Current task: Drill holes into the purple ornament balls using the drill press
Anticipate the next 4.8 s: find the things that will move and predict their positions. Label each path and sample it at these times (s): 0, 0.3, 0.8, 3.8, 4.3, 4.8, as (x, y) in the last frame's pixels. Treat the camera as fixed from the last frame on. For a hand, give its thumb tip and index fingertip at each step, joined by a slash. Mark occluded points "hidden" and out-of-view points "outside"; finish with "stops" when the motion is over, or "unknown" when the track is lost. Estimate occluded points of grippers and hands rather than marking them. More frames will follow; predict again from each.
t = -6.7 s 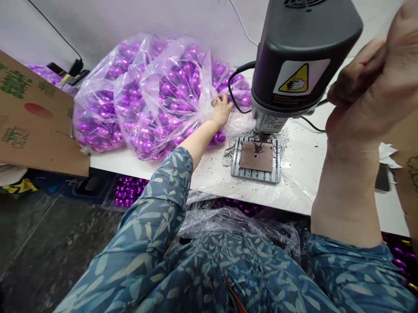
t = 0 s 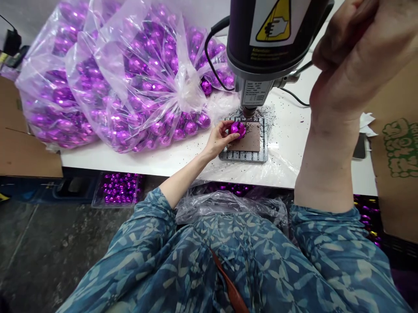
purple ornament ball: (206, 87) (206, 87) (206, 87) (212, 108) (220, 123) (233, 123)
left hand: (242, 133)/(234, 123) (246, 140)/(240, 124) (247, 141)/(243, 125) (206, 96)/(213, 95) (213, 114)/(219, 114) (234, 122)/(225, 116)

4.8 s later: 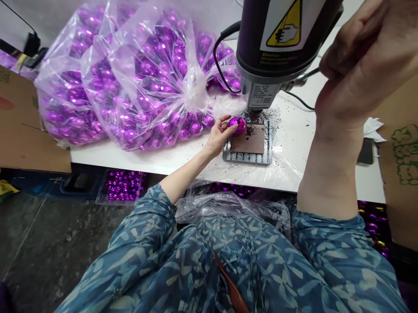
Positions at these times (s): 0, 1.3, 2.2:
drill press feed lever: (319, 70) (315, 80) (304, 95)
purple ornament ball: (238, 125) (249, 133) (249, 133)
left hand: (239, 124)/(231, 118) (255, 141)/(246, 128) (255, 141)/(245, 128)

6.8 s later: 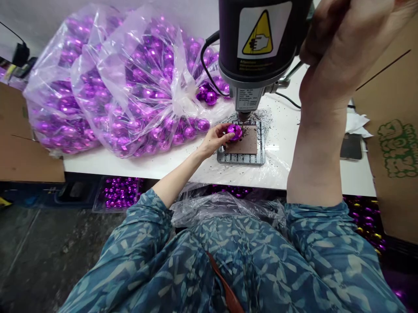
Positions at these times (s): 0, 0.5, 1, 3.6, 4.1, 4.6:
drill press feed lever: (301, 63) (301, 64) (293, 82) (298, 68) stops
purple ornament ball: (211, 98) (211, 98) (211, 98) (206, 97) (214, 113) (223, 130)
left hand: (237, 133)/(234, 125) (244, 143)/(241, 127) (245, 143)/(242, 127) (218, 101)/(217, 106) unknown
right hand: outside/(338, 16) outside/(346, 13) (363, 33)/(299, 66) outside/(340, 14) unknown

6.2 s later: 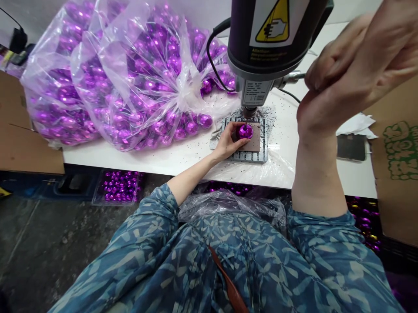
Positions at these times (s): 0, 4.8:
right hand: (414, 4)/(312, 44) outside/(323, 36)

